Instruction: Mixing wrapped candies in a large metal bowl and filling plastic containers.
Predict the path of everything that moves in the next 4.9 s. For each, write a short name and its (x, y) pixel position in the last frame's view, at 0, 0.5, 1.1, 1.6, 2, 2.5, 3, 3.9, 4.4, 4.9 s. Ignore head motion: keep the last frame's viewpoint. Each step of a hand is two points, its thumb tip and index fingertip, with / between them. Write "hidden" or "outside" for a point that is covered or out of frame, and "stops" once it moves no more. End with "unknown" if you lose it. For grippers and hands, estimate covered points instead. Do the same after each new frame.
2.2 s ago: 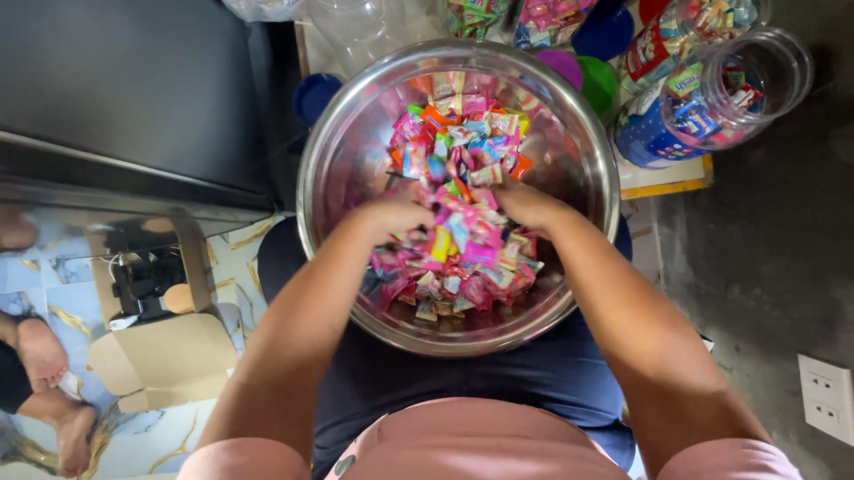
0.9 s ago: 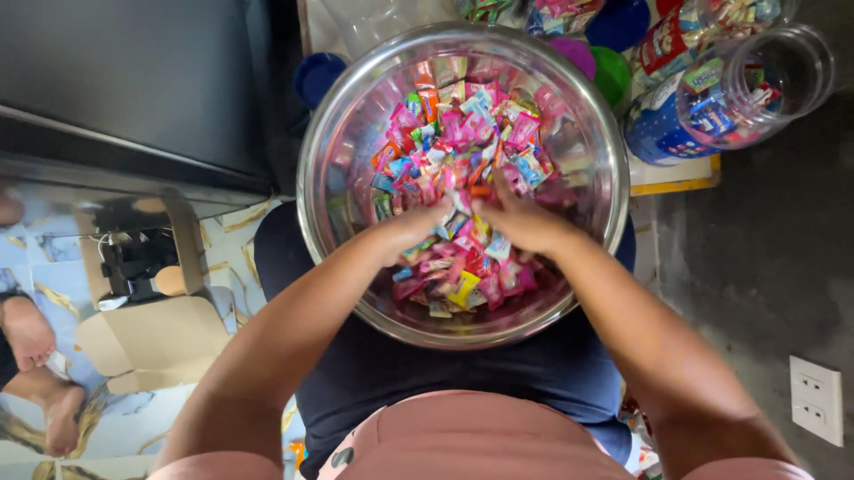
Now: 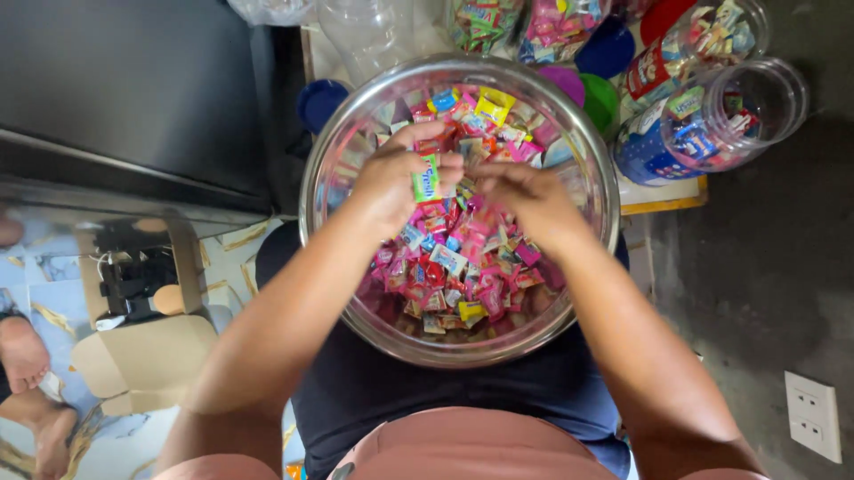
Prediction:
clear plastic candy jar with white label: (558, 29) (558, 29) outside (615, 5) (565, 51) (383, 179) (398, 167) (438, 124) (669, 2) (563, 24)
pile of colorful wrapped candies: (460, 220) (468, 234) (468, 234) (468, 234) (468, 234) (459, 237) (451, 248) (457, 251) (464, 223) (450, 212)
green wrapped candy: (427, 177) (488, 44) hidden hidden hidden hidden hidden hidden hidden hidden
left hand: (422, 164)/(442, 127) (492, 53)/(497, 20) outside (534, 73)/(541, 63) (468, 122)/(455, 98) (373, 208)/(309, 152) (422, 203)/(331, 124) (392, 142)/(346, 80) (487, 246)/(468, 162) (479, 245)/(468, 165)
right hand: (489, 188)/(479, 170) (494, 63)/(492, 42) outside (589, 59)/(618, 43) (606, 140)/(636, 129) (465, 226)/(474, 201) (503, 198)/(502, 182) (496, 225)/(510, 127) (644, 64)/outside (540, 41)/outside

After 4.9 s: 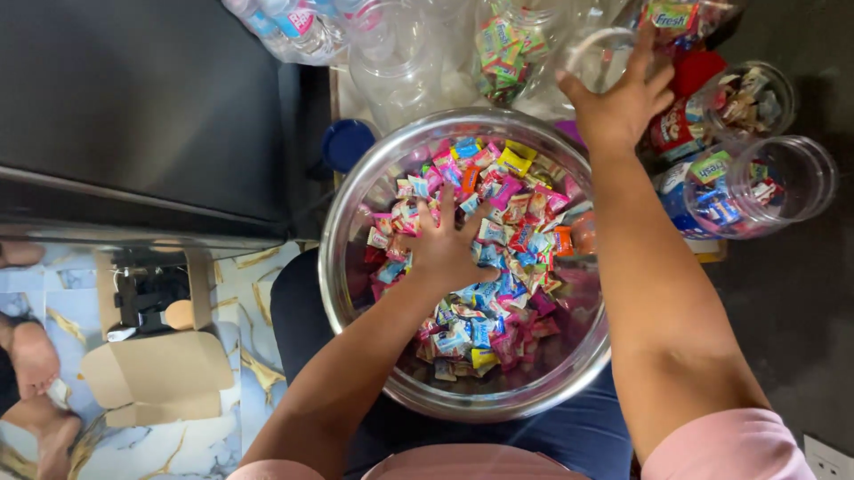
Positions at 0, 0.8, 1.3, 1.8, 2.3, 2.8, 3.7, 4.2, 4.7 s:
clear plastic candy jar with white label: (590, 75) (551, 132) stops
small bunch of green wrapped candies: hidden hidden hidden (441, 188) (392, 222) (387, 223) (378, 225) (416, 238) hidden
small bunch of green wrapped candies: hidden hidden hidden (502, 223) (512, 219) (519, 222) (532, 228) hidden hidden
left hand: (495, 283)/(488, 203) (454, 217)/(454, 177) (438, 226)/(447, 209) (438, 195)/(434, 187) (398, 206)/(404, 207) (421, 214)/(414, 209) (378, 189)/(385, 204) (410, 256)/(418, 236) (407, 250)/(413, 195)
right hand: (565, 85)/(655, 21) (491, 217)/(487, 194) (489, 239)/(481, 210) (499, 228)/(509, 224) (494, 224)/(493, 213) (510, 237)/(493, 202) (498, 231)/(501, 222) (463, 316)/(447, 264) (531, 210)/(532, 202)

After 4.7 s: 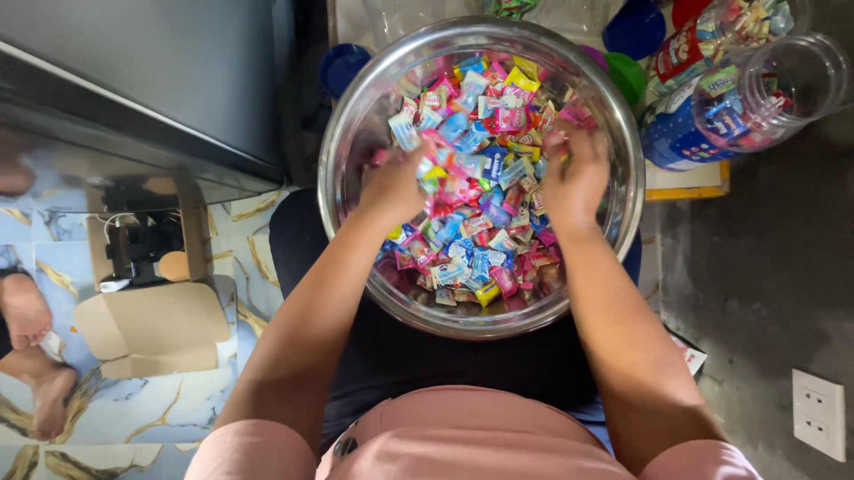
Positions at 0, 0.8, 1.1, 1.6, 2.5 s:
small bunch of green wrapped candies: hidden hidden (616, 154) (552, 166) hidden
left hand: (416, 189)/(423, 131) (451, 135)/(468, 112) (418, 167)/(431, 157) (431, 192)/(435, 175) (483, 187)/(493, 182)
right hand: (545, 142)/(546, 133) (462, 224)/(440, 202) (579, 139)/(574, 126) (530, 156)/(531, 148) (525, 175)/(528, 160)

